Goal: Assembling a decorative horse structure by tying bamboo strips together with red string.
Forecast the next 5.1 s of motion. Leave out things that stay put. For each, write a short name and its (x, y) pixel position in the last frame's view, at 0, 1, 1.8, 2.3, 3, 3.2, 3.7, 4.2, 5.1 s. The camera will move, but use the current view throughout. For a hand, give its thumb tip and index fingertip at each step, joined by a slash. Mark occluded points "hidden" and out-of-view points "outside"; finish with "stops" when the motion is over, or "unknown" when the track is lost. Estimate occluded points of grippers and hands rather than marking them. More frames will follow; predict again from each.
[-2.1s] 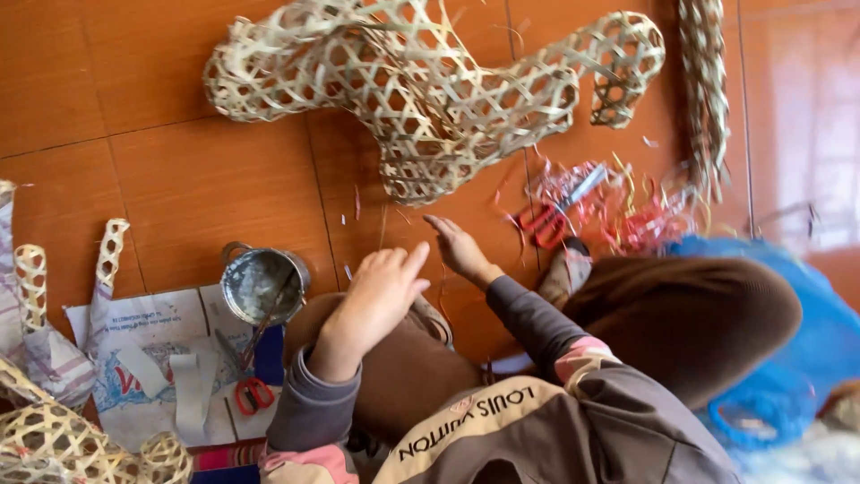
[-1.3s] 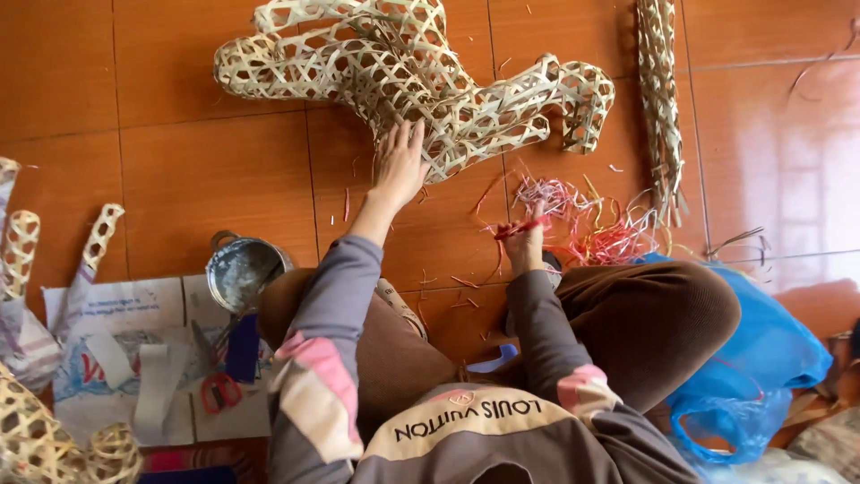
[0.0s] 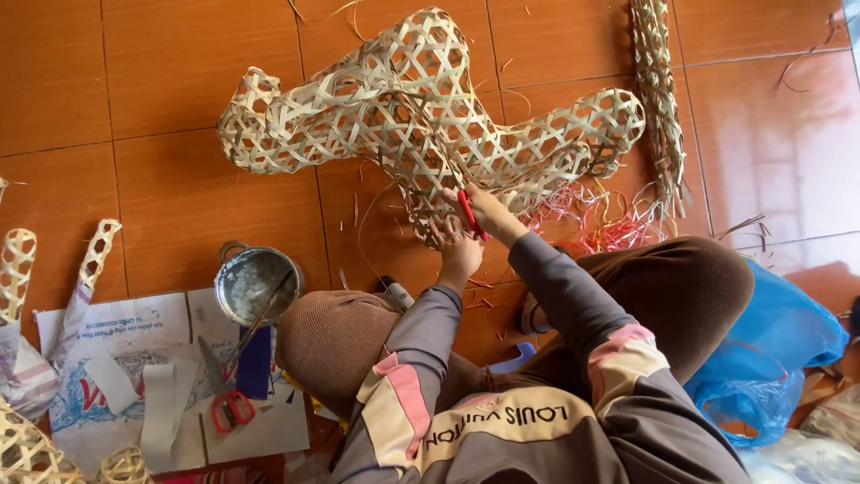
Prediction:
woven bamboo horse frame: (396, 141) (350, 128) (308, 143) (300, 174) (360, 165) (364, 164) (333, 186) (342, 177) (357, 172)
woven bamboo horse frame: (450, 101) (404, 92) (353, 91) (347, 137) (442, 157) (455, 155) (397, 193) (411, 192) (568, 82)
red-handled scissors: (468, 210) (492, 300) (438, 372) stops
left hand: (484, 241)/(470, 224) (394, 203)/(380, 174) (385, 180)/(380, 201) (364, 196)/(373, 197) (375, 198)/(382, 206) (366, 198)/(369, 204) (364, 209)/(369, 217) (368, 204)/(375, 209) (337, 209)/(343, 211)
right hand: (460, 200)/(460, 199) (464, 299)/(482, 302) (517, 204)/(536, 198) (509, 228)/(525, 212) (618, 256)/(666, 223) (655, 251)/(688, 222) (569, 271)/(604, 237) (585, 277)/(604, 258) (696, 224)/(706, 225)

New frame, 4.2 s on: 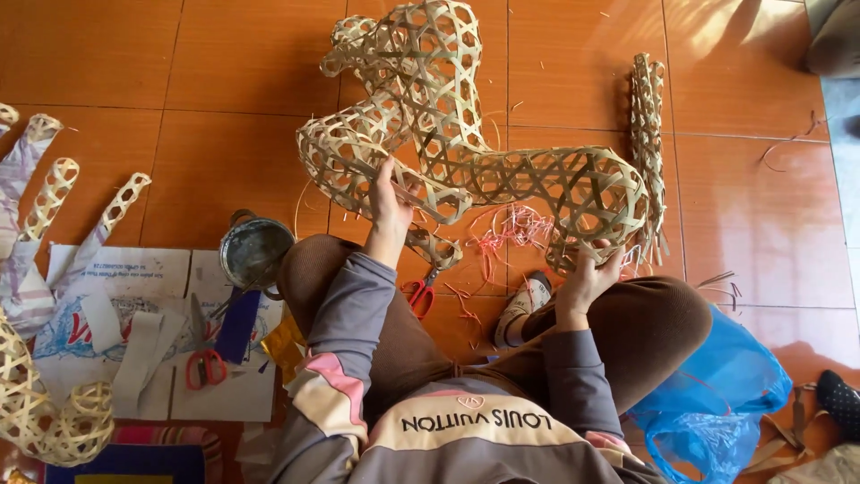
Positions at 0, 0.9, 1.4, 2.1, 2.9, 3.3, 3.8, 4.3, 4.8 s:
woven bamboo horse frame: (370, 130) (385, 125) (440, 54) (509, 96) (516, 106) (541, 103) (512, 56) (528, 51) (532, 43)
woven bamboo horse frame: (446, 97) (586, 53) stops
left hand: (389, 157)/(392, 167) (362, 151)/(365, 159) (376, 153)/(385, 139) (408, 177)/(421, 164) (438, 196)/(445, 179) (459, 208)/(471, 203) (394, 178)/(424, 164) (451, 177)/(438, 148) (468, 187)/(438, 134)
right hand: (576, 250)/(595, 234) (679, 226)/(687, 229) (550, 154)/(551, 147) (552, 136)/(547, 135) (555, 145)/(560, 140) (599, 127)/(602, 94) (475, 164)/(460, 150) (504, 147)/(524, 138) (524, 153)/(543, 130)

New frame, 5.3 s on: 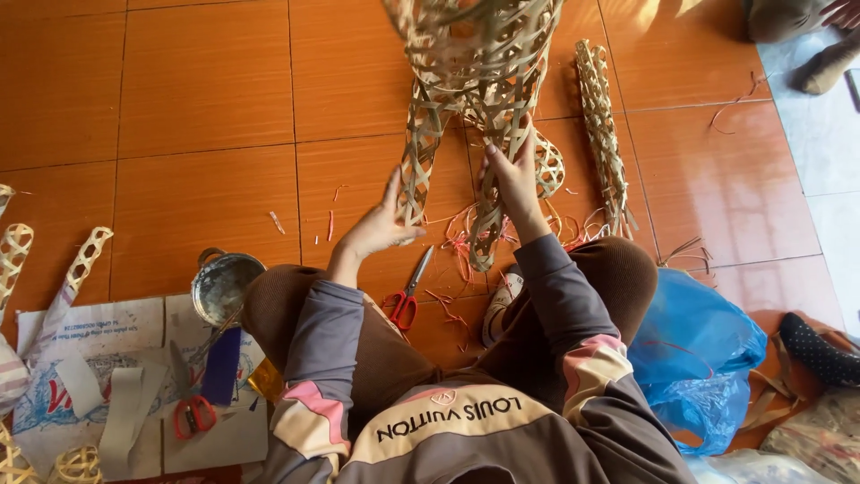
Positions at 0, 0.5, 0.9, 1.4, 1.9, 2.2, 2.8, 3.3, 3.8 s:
woven bamboo horse frame: (477, 54) (351, 134) (340, 152) (317, 148) (352, 155) (429, 143) (421, 162) (434, 158) (340, 111)
left hand: (432, 235)/(400, 164) (241, 208)/(231, 176) (274, 198)/(248, 171) (278, 191)/(217, 173) (269, 186)/(226, 162) (290, 159)/(265, 132) (340, 182)/(333, 132) (356, 165)/(351, 134) (274, 167)/(252, 149)
right hand: (489, 142)/(524, 109) (468, 162)/(523, 117) (472, 165)/(516, 110) (468, 207)/(461, 210) (689, 240)/(692, 241) (548, 77)/(541, 51) (456, 119)/(460, 95) (470, 106)/(468, 85) (493, 147)/(493, 145)

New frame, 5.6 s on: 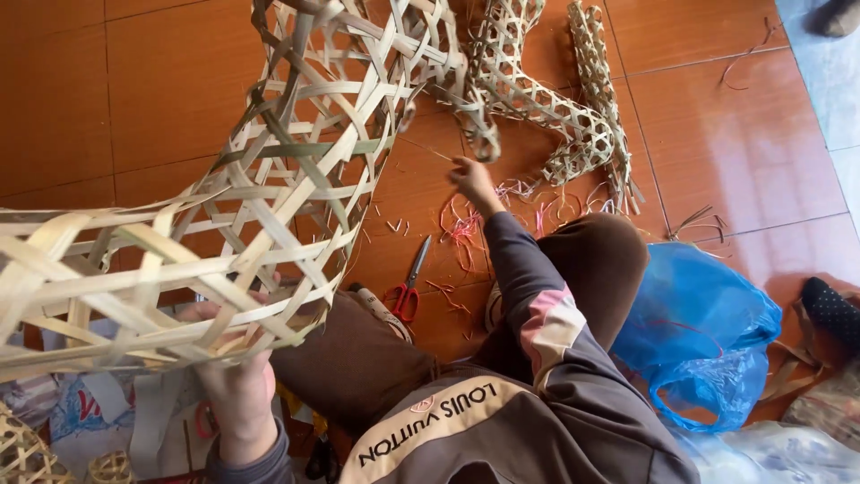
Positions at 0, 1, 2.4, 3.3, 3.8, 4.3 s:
woven bamboo horse frame: (316, 141) (303, 108) (329, 108) (345, 68) (343, 54) (351, 56)
narrow woven bamboo tube: (599, 97) (599, 97) (599, 97) (619, 78) (620, 85) (625, 93)
narrow woven bamboo tube: hidden hidden hidden hidden (625, 98) (620, 132)
left hand: (263, 331)/(219, 306) (285, 244)/(288, 250) (357, 193)/(306, 188) (352, 185)/(315, 162) (342, 153)/(295, 139) (346, 154)/(299, 143)
right hand: (449, 172)/(457, 151) (436, 178)/(442, 150) (469, 189)/(454, 145) (635, 158)/(660, 146) (649, 151)/(656, 146) (656, 132)/(658, 128)

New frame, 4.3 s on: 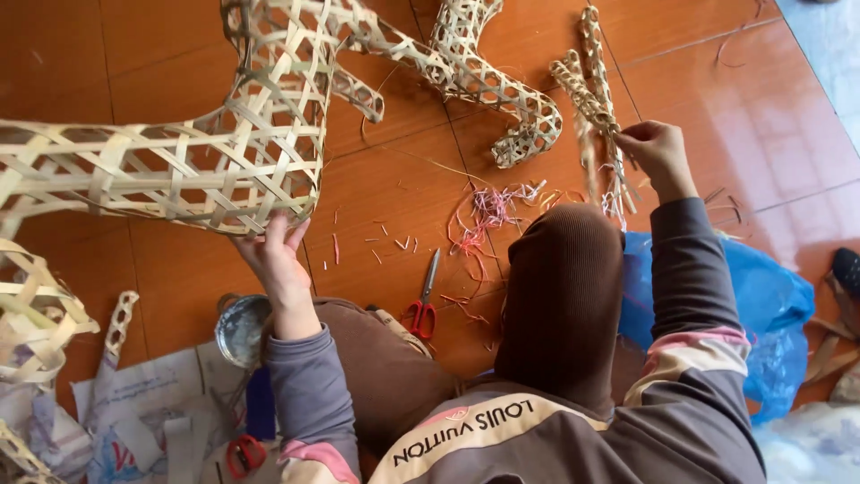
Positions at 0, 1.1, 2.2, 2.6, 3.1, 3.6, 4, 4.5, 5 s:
woven bamboo horse frame: (275, 108) (233, 192) (269, 149) (312, 140) (324, 153) (332, 152) (333, 144) (316, 149) (329, 151)
narrow woven bamboo tube: (586, 101) (437, 183) (455, 253) (474, 245) (449, 257) (427, 268) (441, 269) (459, 270) (478, 271)
narrow woven bamboo tube: (586, 141) (511, 184) stops
left hand: (283, 206)/(234, 201) (267, 240)/(220, 226) (302, 223)/(232, 208) (324, 229)/(293, 208) (336, 234)/(312, 213) (341, 236)/(330, 218) (338, 241)/(341, 241) (328, 237)/(293, 222) (326, 244)/(285, 220)
right hand: (622, 137)/(624, 132) (473, 111)/(456, 108) (343, 231)/(348, 215) (350, 221)/(370, 222) (361, 211)/(382, 196) (380, 218)/(389, 200) (368, 221)/(382, 225) (367, 227)/(374, 208) (362, 227)/(376, 220)

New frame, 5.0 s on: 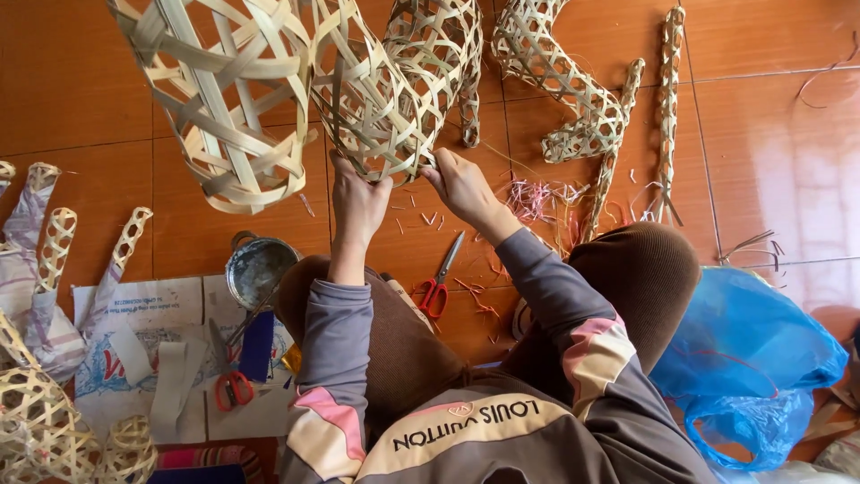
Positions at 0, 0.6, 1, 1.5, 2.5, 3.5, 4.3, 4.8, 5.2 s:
woven bamboo horse frame: (403, 83) (406, 83) (407, 97) (410, 124) (422, 129) (450, 148) (418, 155) (449, 174) (427, 201)
narrow woven bamboo tube: (531, 235) (480, 249) (456, 227) (461, 206) (452, 279) (451, 286) (436, 291) (440, 300) (436, 338)
bunch of red and white string: (529, 199) (529, 199) (529, 199) (529, 199) (529, 199) (529, 199) (742, 166) (790, 160) (523, 310)
left hand: (380, 179)/(343, 147) (384, 175)/(346, 145) (390, 179)/(351, 149) (414, 165)/(389, 149) (364, 181)/(352, 173) (405, 198)/(396, 210) (373, 197)/(367, 213) (396, 207)/(364, 199) (522, 217)/(524, 218)
right hand: (422, 169)/(435, 165) (416, 189)/(437, 158) (412, 192)/(437, 166) (428, 183)/(441, 155) (393, 241)/(418, 226) (484, 222)/(485, 220) (751, 124)/(743, 126) outside (534, 184)/(517, 170)

